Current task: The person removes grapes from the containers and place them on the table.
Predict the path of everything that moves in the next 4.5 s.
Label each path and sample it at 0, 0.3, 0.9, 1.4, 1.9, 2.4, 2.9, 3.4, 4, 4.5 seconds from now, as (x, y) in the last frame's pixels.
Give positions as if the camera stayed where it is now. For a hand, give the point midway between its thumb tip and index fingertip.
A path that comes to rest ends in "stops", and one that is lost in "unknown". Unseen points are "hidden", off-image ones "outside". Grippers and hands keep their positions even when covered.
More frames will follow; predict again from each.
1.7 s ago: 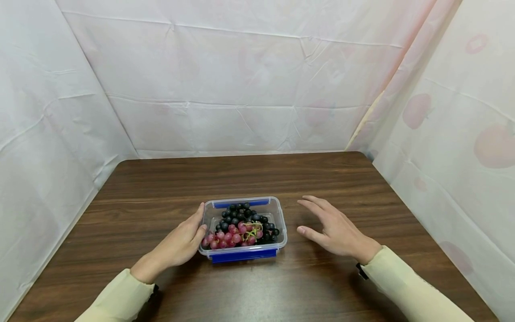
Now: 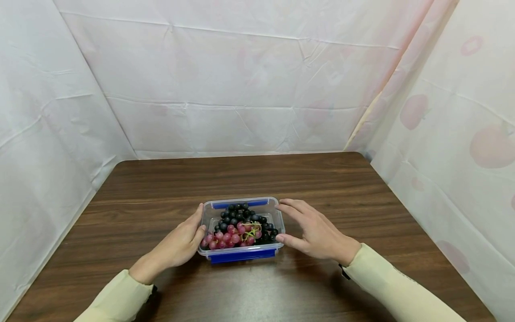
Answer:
right hand: (275, 223) (273, 223) (267, 225) (260, 227) (254, 228) (248, 229) (245, 231) (243, 232) (241, 232) (237, 234)

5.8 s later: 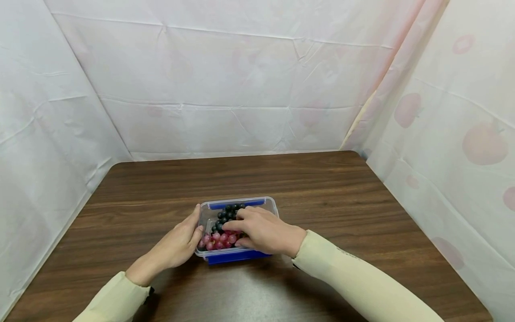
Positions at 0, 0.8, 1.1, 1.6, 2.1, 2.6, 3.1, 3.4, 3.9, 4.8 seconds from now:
bunch of red grapes: (229, 238) (230, 239) (230, 238) (229, 238) (230, 238) (229, 235) (228, 232) (229, 229) (232, 223) (238, 210)
right hand: (226, 240) (225, 241) (225, 240) (226, 239) (226, 239) (226, 235) (226, 232) (228, 228) (230, 223) (238, 209)

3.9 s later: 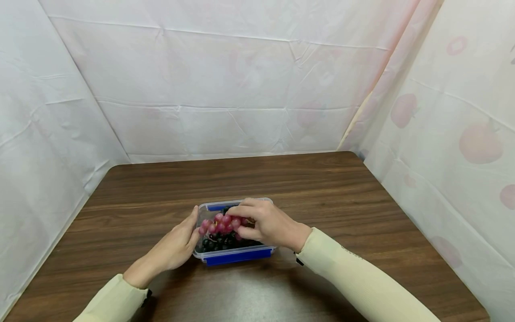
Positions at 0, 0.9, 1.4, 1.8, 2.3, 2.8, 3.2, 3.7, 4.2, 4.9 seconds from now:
bunch of red grapes: (230, 224) (237, 211) (242, 203) (247, 199) (252, 196) (256, 193) (260, 190) (264, 188) (269, 186) (275, 183)
right hand: (228, 224) (236, 210) (242, 203) (247, 199) (251, 195) (255, 193) (259, 191) (262, 188) (267, 185) (274, 183)

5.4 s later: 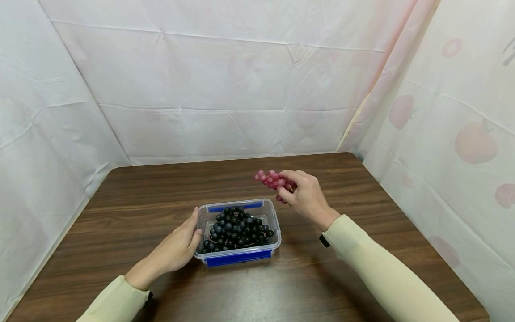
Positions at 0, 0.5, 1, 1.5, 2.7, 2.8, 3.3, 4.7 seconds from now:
bunch of red grapes: (281, 183) (285, 183) (287, 184) (291, 185) (294, 190) (294, 191) (295, 193) (296, 199)
right hand: (279, 183) (282, 183) (285, 183) (288, 184) (292, 189) (292, 190) (293, 193) (296, 198)

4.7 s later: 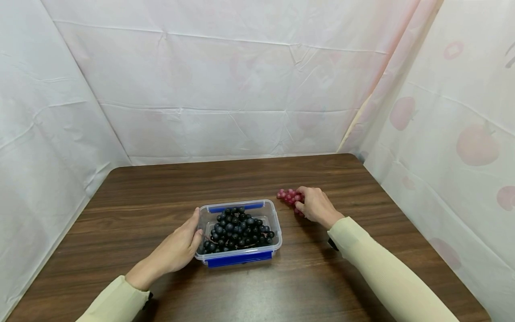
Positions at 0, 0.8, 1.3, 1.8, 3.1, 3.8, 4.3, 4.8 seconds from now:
right hand: (297, 199) (297, 198) (298, 197) (298, 195) (286, 193) (278, 195) (272, 199) (267, 203)

